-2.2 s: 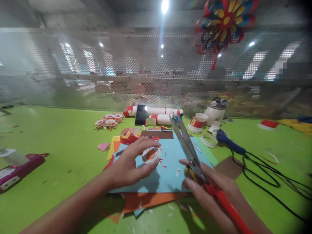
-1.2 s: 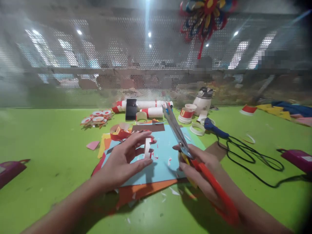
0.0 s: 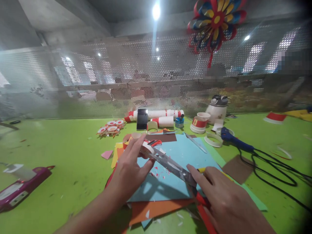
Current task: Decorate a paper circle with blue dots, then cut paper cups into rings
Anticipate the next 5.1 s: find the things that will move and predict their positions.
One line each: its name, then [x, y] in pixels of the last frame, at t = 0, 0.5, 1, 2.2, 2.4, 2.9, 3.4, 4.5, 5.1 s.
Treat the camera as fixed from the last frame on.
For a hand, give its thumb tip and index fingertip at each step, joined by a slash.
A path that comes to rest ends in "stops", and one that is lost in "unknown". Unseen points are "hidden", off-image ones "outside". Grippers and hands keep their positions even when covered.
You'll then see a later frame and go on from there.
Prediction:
large red and yellow scissors: [189, 179] [189, 178] [190, 180] [191, 179] [191, 179] [191, 180] [190, 179] [198, 175] [198, 174]
left hand: [149, 156]/[147, 135] [151, 156]/[148, 136] [153, 156]/[149, 136] [151, 156]/[150, 135] [151, 157]/[150, 136] [152, 157]/[151, 135] [152, 158]/[152, 136] [155, 160]/[153, 144] [156, 158]/[155, 139]
right hand: [202, 189]/[187, 166] [203, 191]/[189, 168] [199, 195]/[188, 171] [206, 189]/[190, 170] [204, 188]/[189, 170] [201, 190]/[190, 172] [200, 189]/[188, 171] [197, 180]/[186, 175] [192, 179]/[186, 174]

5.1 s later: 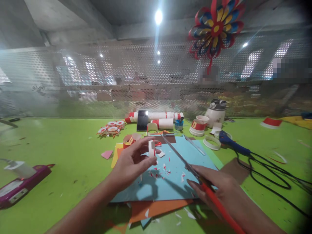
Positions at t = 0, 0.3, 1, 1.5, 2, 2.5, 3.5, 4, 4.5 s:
large red and yellow scissors: [196, 175] [197, 170] [192, 166] [191, 161] [195, 159] [191, 161] [191, 160] [192, 160] [195, 155]
round paper cup base: [152, 150] [151, 148] [137, 151] [135, 148] [147, 156] [132, 150] [109, 144] stops
left hand: [157, 158]/[156, 140] [155, 155]/[155, 139] [135, 139]/[148, 139] [136, 140]/[147, 141] [157, 158]/[155, 145] [137, 152]/[134, 150] [113, 146]/[112, 142] [110, 139]/[107, 135] [132, 137]/[133, 140]
right hand: [191, 180]/[184, 175] [192, 175]/[186, 171] [189, 171]/[188, 163] [189, 166]/[190, 159] [192, 164]/[195, 158] [194, 163]/[191, 156] [194, 163]/[192, 158] [195, 164]/[193, 158] [197, 161]/[198, 154]

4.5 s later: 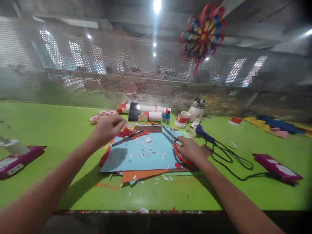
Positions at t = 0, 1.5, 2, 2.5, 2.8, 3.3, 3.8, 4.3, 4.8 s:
red and white paper cup: hidden hidden hidden hidden [166, 103] [164, 114] [154, 125] [143, 137] [139, 139]
left hand: [126, 122]/[126, 126] [148, 157]/[145, 163] [147, 157]/[144, 162] [147, 158]/[145, 163] [146, 158]/[147, 162] [146, 150]/[147, 155] [143, 140]/[149, 132] [135, 129]/[143, 130] [133, 127]/[137, 128]
right hand: [177, 145]/[178, 141] [157, 116]/[159, 116] unknown

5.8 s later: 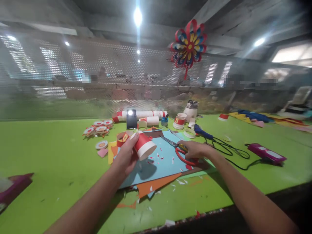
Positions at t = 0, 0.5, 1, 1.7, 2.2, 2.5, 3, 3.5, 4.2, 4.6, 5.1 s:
large red and yellow scissors: [176, 146] [183, 141] [167, 136] [174, 136] [167, 138] [165, 139] [175, 134] [170, 138] [166, 153] [167, 155] [168, 157]
red and white paper cup: [144, 145] [140, 143] [147, 141] [158, 143] [152, 145] [152, 146] [162, 141] [156, 140] [130, 127] [136, 129] [138, 130]
left hand: [139, 134]/[143, 136] [140, 131]/[142, 132] [151, 130]/[144, 128] [159, 141]/[158, 134] [153, 135]/[156, 137] [154, 138]/[158, 139] [156, 139]/[160, 137] [158, 140]/[158, 135] [126, 124]/[130, 123] [134, 127]/[136, 124] [137, 128]/[138, 126]
right hand: [182, 154]/[181, 150] [178, 144]/[177, 141] [158, 140]/[162, 137] [167, 139]/[172, 140] [167, 148]/[164, 134] [169, 153]/[163, 136] [167, 143]/[168, 133] [163, 145]/[164, 141] [163, 161]/[164, 163] [167, 161]/[160, 163] [166, 163]/[160, 163]

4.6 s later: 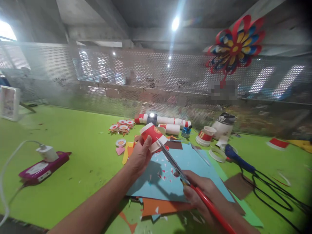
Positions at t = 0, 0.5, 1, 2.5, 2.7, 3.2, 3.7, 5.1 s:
large red and yellow scissors: [183, 177] [184, 180] [184, 181] [184, 181] [183, 181] [184, 181] [184, 181] [191, 187]
red and white paper cup: [154, 137] [155, 139] [157, 140] [159, 143] [159, 142] [160, 142] [160, 141] [162, 149]
left hand: [152, 135]/[154, 130] [154, 137]/[156, 133] [156, 137]/[159, 132] [159, 139]/[160, 132] [159, 139]/[160, 132] [160, 140]/[162, 133] [160, 140]/[162, 133] [155, 156]/[160, 138]
right hand: [181, 185]/[173, 183] [180, 187]/[173, 182] [180, 188]/[174, 186] [180, 185]/[172, 182] [180, 186]/[170, 182] [180, 186]/[170, 183] [179, 187]/[172, 185] [186, 195]/[191, 201]

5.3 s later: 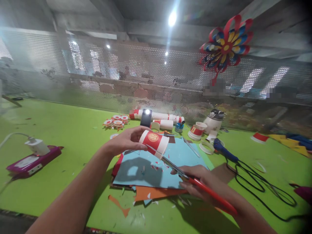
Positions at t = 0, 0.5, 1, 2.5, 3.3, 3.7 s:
large red and yellow scissors: [182, 174] [192, 156] [178, 160] [180, 160] [182, 164] [182, 167]
red and white paper cup: [155, 142] [147, 128] [152, 130] [160, 135] stops
left hand: [147, 149]/[152, 133] [145, 133]/[142, 122] [152, 137]/[146, 127] [158, 143]/[156, 131] [163, 143]/[155, 129] [162, 143]/[155, 129]
right hand: [181, 184]/[181, 187] [194, 168]/[184, 163] [185, 171]/[177, 156] [186, 167]/[179, 152] [186, 171]/[176, 158] [186, 171]/[174, 162]

